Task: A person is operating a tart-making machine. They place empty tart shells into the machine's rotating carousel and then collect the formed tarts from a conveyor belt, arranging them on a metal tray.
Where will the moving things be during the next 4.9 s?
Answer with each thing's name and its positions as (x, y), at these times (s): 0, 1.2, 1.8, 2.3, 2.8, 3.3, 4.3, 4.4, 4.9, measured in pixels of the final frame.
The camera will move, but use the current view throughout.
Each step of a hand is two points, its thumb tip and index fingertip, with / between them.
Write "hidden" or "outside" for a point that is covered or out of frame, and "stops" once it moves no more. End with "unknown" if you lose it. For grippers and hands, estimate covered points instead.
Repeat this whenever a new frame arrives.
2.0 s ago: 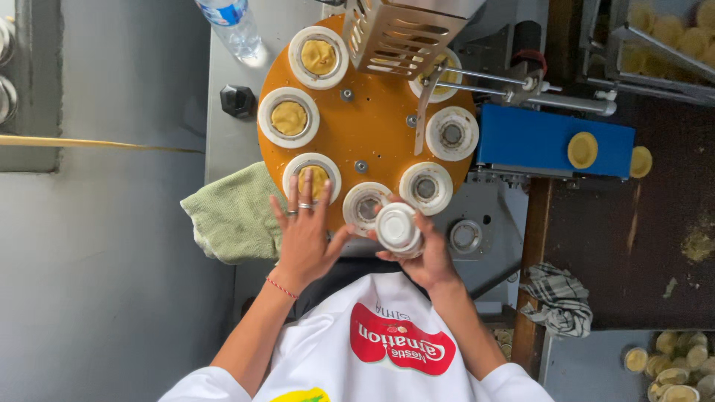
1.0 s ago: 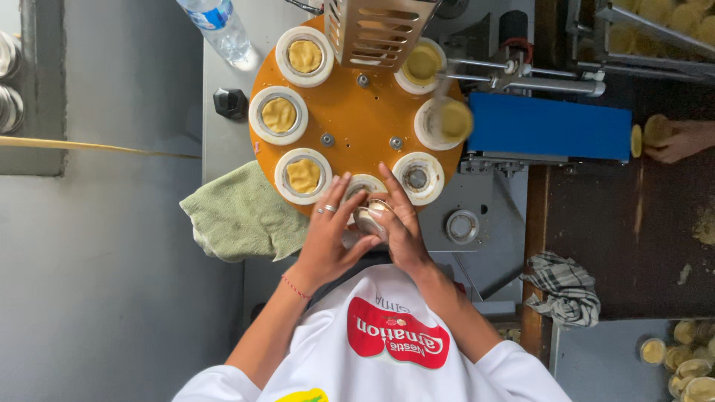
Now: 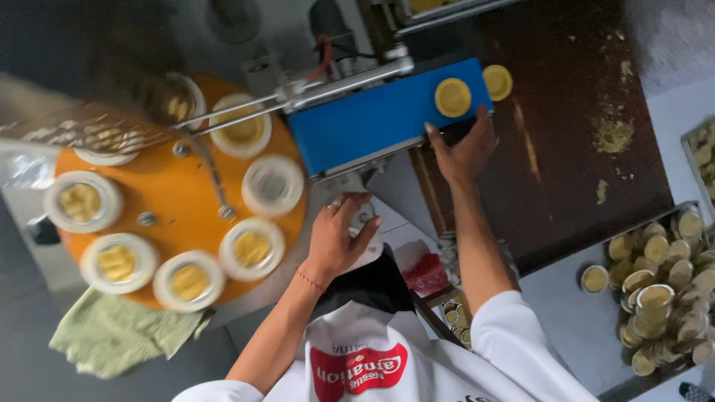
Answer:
yellow pressed tart shell: (452, 97) (346, 239) (358, 288) (404, 314) (446, 283) (389, 183) (463, 187) stops
left hand: (378, 228)/(369, 206) (297, 276)/(304, 241) (280, 376)/(314, 305) (399, 347)/(428, 325) (482, 286)/(491, 274) (431, 220)/(426, 208) (504, 207)/(526, 162) (504, 209)/(537, 163) (465, 284)/(502, 243)
right hand: (427, 135)/(478, 114) (385, 205)/(322, 198) (399, 285)/(340, 259) (483, 301)/(437, 256) (533, 258)/(500, 225) (422, 204)/(434, 171) (507, 188)/(540, 150) (500, 194)/(529, 156) (498, 306)/(515, 245)

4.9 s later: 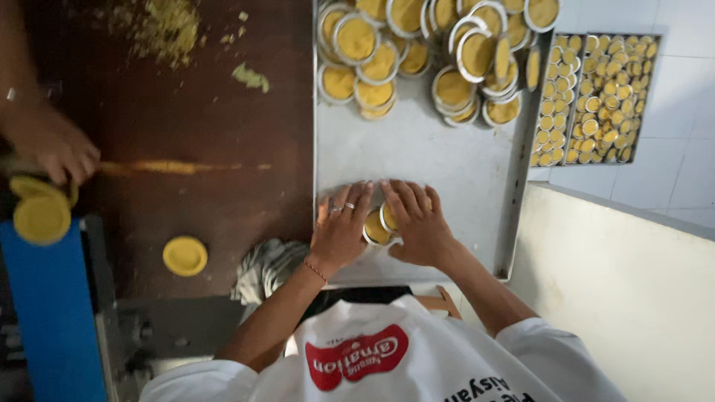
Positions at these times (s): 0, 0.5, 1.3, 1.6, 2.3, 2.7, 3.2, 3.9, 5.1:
stack of metal tart tins: (393, 214) (418, 193) (468, 209) (488, 267) (171, 299) (177, 275) (109, 282) (132, 225) (214, 225)
metal tart tin with dough: (375, 227) (380, 196) (407, 215) (421, 225) outside outside outside outside hidden
left hand: (361, 241)/(373, 190) (377, 215)/(376, 182) (402, 216)/(416, 192) (412, 246)/(429, 223) (39, 317)/outside (62, 288)/(30, 291) (64, 291)/(36, 280) (145, 278)/(105, 262) (207, 256)/(187, 223)
right hand: (397, 255)/(386, 188) (406, 224)/(423, 177) (498, 223)/(478, 179) (513, 283)/(499, 240) (189, 293)/(152, 272) (185, 280)/(172, 255) (112, 309)/(98, 265) (143, 250)/(130, 215) (232, 200)/(228, 196)

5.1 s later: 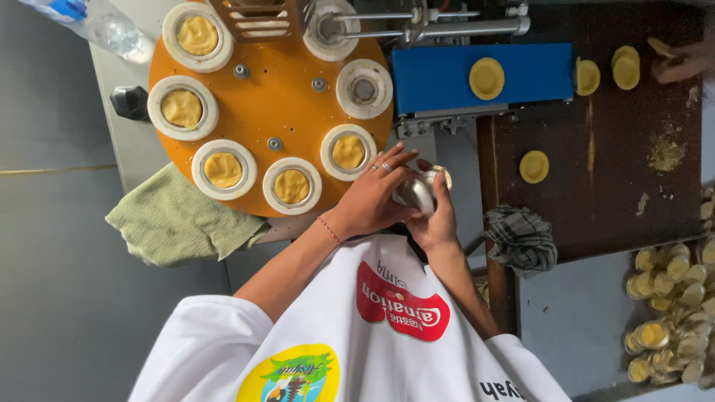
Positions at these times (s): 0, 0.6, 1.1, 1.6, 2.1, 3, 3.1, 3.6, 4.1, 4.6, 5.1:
yellow pressed tart shell: hidden hidden hidden hidden hidden (360, 25) (360, 25) (360, 25) (360, 25) (510, 78) (522, 168)
stack of metal tart tins: (422, 192) (448, 192) (430, 191) hidden hidden hidden hidden hidden hidden hidden hidden
left hand: (422, 220)/(421, 181) (434, 199)/(418, 150) (434, 200)/(444, 187) (389, 137)/(389, 110) (432, 179)/(427, 148) (443, 187)/(443, 176) (445, 189)/(445, 178) (450, 198)/(452, 186) (467, 170)/(455, 156) (465, 178)/(446, 160) (506, 161)/(506, 142)
right hand: (444, 179)/(427, 170) (482, 191)/(437, 178) (465, 180)/(424, 171) (471, 195)/(470, 190) (505, 119)/(513, 113) (480, 173)/(488, 157) (480, 184)/(487, 168) (463, 199)/(476, 194) (485, 129)/(524, 94) (483, 103)/(536, 69) (490, 210)/(547, 142)

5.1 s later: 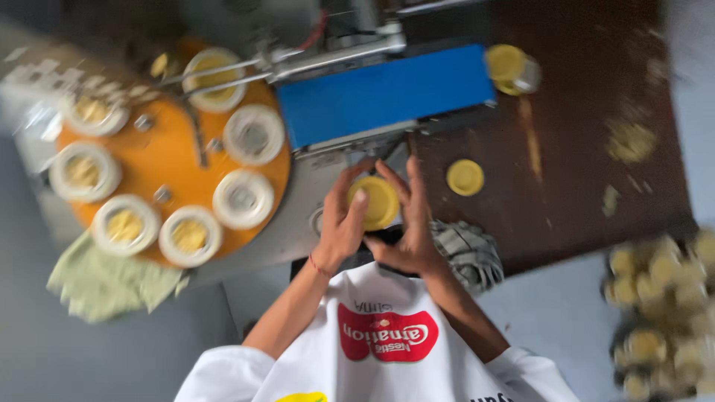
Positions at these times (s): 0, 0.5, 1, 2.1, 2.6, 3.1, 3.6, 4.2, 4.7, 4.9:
yellow pressed tart shell: (373, 203) (387, 252) (416, 266) (472, 254) (508, 187) stops
yellow pressed tart shell: hidden hidden hidden (275, 130) (275, 130) (451, 89) (394, 191) (424, 228) (431, 229) (448, 240)
left hand: (358, 197)/(374, 172) (340, 213)/(371, 193) (405, 236)/(419, 231) (464, 222)/(461, 238) (435, 211)/(437, 203) (380, 198)/(378, 194) (383, 188)/(392, 167) (387, 225)/(405, 194) (404, 196)/(408, 188) (432, 246)/(458, 227)
right hand: (363, 246)/(416, 166) (450, 268)/(419, 218) (491, 257)/(449, 208) (532, 241)/(493, 210) (494, 175)/(514, 165) (419, 114)/(464, 86) (393, 222)/(435, 158) (465, 222)/(432, 193) (480, 220)/(446, 189) (499, 235)/(481, 198)

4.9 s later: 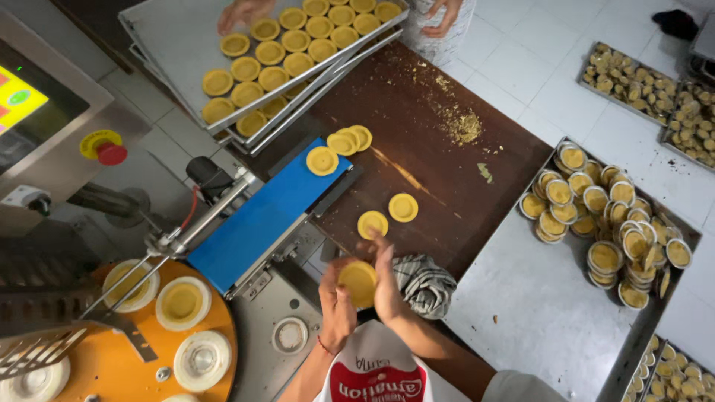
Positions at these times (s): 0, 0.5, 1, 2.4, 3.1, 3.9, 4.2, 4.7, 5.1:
yellow pressed tart shell: (356, 284) (416, 241) (430, 213) stops
yellow pressed tart shell: hidden (274, 196) (274, 196) (317, 277) (368, 289) (381, 301) (394, 290) (410, 283) (457, 210)
left hand: (339, 297)/(361, 269) (331, 258)/(338, 244) (337, 281)/(322, 269) (323, 284)/(321, 265) (361, 297)/(369, 277) (360, 295)/(385, 282) (349, 299)/(361, 263) (365, 251)/(380, 242) (364, 274)/(366, 266)
right hand: (396, 255)/(373, 236) (434, 216)/(423, 226) (342, 215)/(352, 182) (330, 291)/(351, 233) (392, 265)/(376, 249) (424, 243)/(391, 231) (423, 271)/(396, 256) (427, 258)/(416, 259) (445, 201)/(459, 195)

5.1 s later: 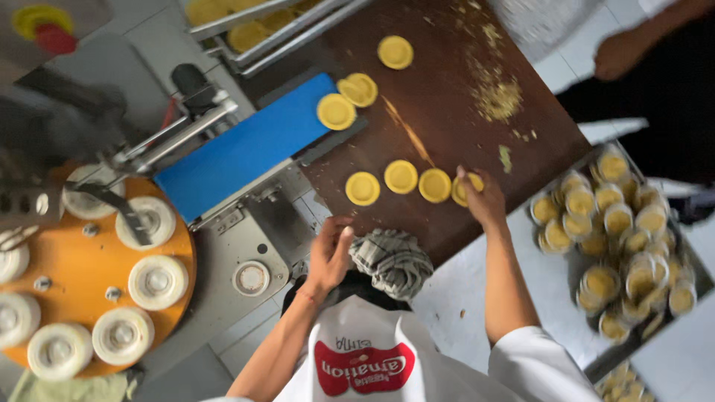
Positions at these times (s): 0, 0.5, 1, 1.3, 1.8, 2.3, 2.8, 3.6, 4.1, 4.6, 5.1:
yellow pressed tart shell: (336, 112) (314, 129) (305, 144) (283, 190) (319, 244) (345, 244) (355, 250) (383, 275) (435, 228) (440, 222) (440, 222)
left hand: (346, 236)/(350, 227) (305, 244)/(304, 237) (280, 242)/(280, 237) (257, 214)/(274, 198) (318, 246)/(334, 221) (320, 247)/(353, 231) (339, 258)/(365, 237) (367, 235)/(386, 235) (368, 229)/(381, 225) (344, 213)/(348, 210) (323, 218)/(329, 229)
right hand: (458, 176)/(476, 172) (308, 174)/(324, 131) (303, 173)/(336, 129) (289, 224)/(321, 157) (382, 195)/(365, 174) (385, 235)/(383, 198) (405, 241)/(384, 205) (442, 241)/(412, 214) (430, 212)/(444, 204) (362, 203)/(379, 180) (338, 214)/(338, 214)

